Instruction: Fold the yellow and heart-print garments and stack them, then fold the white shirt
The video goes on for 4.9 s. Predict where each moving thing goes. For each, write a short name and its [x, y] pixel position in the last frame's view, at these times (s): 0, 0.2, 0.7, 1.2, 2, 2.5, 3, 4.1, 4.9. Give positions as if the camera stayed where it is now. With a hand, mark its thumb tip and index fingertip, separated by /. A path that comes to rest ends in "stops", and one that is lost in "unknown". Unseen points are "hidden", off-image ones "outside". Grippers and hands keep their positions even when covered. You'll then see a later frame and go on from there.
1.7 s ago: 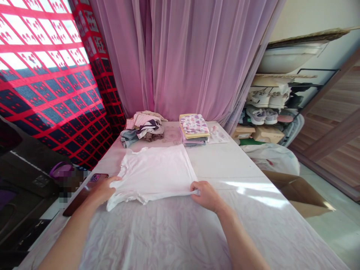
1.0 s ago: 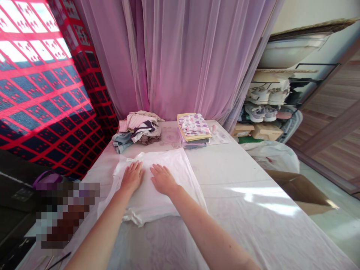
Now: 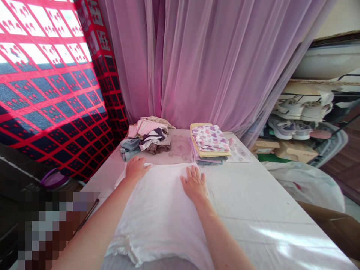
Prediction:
white shirt: [160, 204] [159, 204] [164, 203] [167, 205] [168, 205] [168, 206] [167, 206] [168, 205] [165, 203]
left hand: [149, 165]/[146, 162] [150, 164]/[149, 164] [151, 165]/[153, 161] [156, 174]/[157, 168] [156, 174]/[157, 167] [156, 174]/[154, 164] [156, 173]/[153, 163] [154, 176]/[154, 166] [154, 176]/[155, 167]
right hand: [183, 177]/[187, 168] [183, 177]/[187, 168] [183, 177]/[187, 168] [197, 167]/[197, 166] [197, 164]/[194, 167] [203, 166]/[201, 163] [177, 174]/[179, 165] [187, 172]/[190, 164] [187, 176]/[191, 168]

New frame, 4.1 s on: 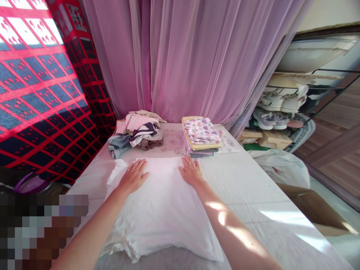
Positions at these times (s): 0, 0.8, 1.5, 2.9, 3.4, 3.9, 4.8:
left hand: [147, 173]/[147, 162] [147, 172]/[148, 163] [142, 172]/[142, 169] [122, 208]/[119, 194] [101, 220]/[91, 223] unknown
right hand: [181, 166]/[183, 158] [180, 170]/[184, 161] [185, 194]/[186, 181] [188, 194]/[188, 182] stops

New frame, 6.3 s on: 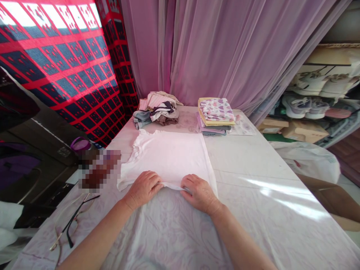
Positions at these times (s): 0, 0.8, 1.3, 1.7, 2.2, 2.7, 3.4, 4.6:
white shirt: [169, 160] [169, 161] [168, 159] [170, 160] [170, 160] [170, 156] [169, 154] [170, 152]
left hand: [163, 184]/[160, 185] [158, 189]/[159, 191] [149, 186]/[154, 185] [135, 182]/[143, 176] [122, 181]/[129, 170] [126, 166]/[127, 165] [131, 158]/[132, 156] [161, 176]/[162, 163]
right hand: [183, 191]/[182, 190] [183, 193]/[180, 192] [182, 189]/[180, 190] [185, 190]/[180, 191] [198, 191]/[188, 190] [211, 178]/[208, 181] [209, 161]/[207, 155] [191, 175]/[191, 163]

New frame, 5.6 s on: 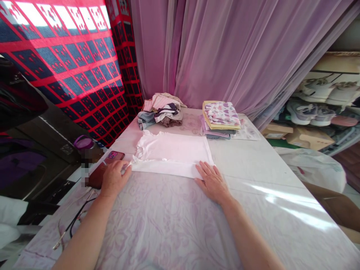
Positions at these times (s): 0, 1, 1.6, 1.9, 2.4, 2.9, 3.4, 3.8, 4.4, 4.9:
left hand: [129, 165]/[128, 165] [131, 164]/[131, 162] [149, 172]/[152, 169] [144, 168]/[146, 165] [139, 162]/[138, 153] [136, 160]/[137, 156] [168, 175]/[173, 166] [171, 175]/[176, 164] [166, 174]/[170, 163] [179, 176]/[185, 169]
right hand: [197, 178]/[196, 167] [198, 177]/[195, 167] [203, 174]/[197, 170] [217, 169]/[215, 163] [214, 169]/[213, 162] [215, 166]/[213, 162] [189, 168]/[186, 158] [194, 174]/[196, 163] [216, 173]/[214, 169] [220, 171]/[213, 170]

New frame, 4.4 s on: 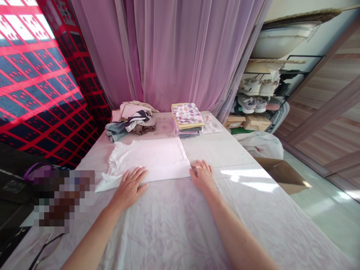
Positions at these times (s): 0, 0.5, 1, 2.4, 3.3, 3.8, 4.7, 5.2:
left hand: [145, 184]/[148, 172] [157, 182]/[163, 174] [190, 175]/[189, 171] [174, 158]/[173, 164] [184, 168]/[187, 173] [188, 176]/[188, 177] [186, 177]/[187, 168] [186, 178]/[185, 168]
right hand: [192, 170]/[191, 166] [194, 167]/[190, 168] [194, 168]/[188, 167] [187, 155]/[185, 154] [191, 160]/[187, 160] [190, 158]/[188, 160] stops

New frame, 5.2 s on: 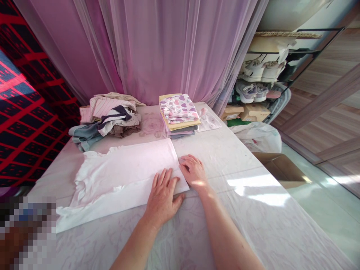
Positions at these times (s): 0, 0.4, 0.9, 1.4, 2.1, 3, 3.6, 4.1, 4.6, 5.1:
right hand: [181, 165]/[179, 167] [179, 172]/[178, 170] [179, 173]/[179, 171] [180, 171]/[180, 171] [182, 168]/[180, 167] [184, 165]/[179, 166] [184, 165]/[179, 164] [180, 170]/[176, 169] [180, 168]/[176, 167] [181, 166]/[177, 166]

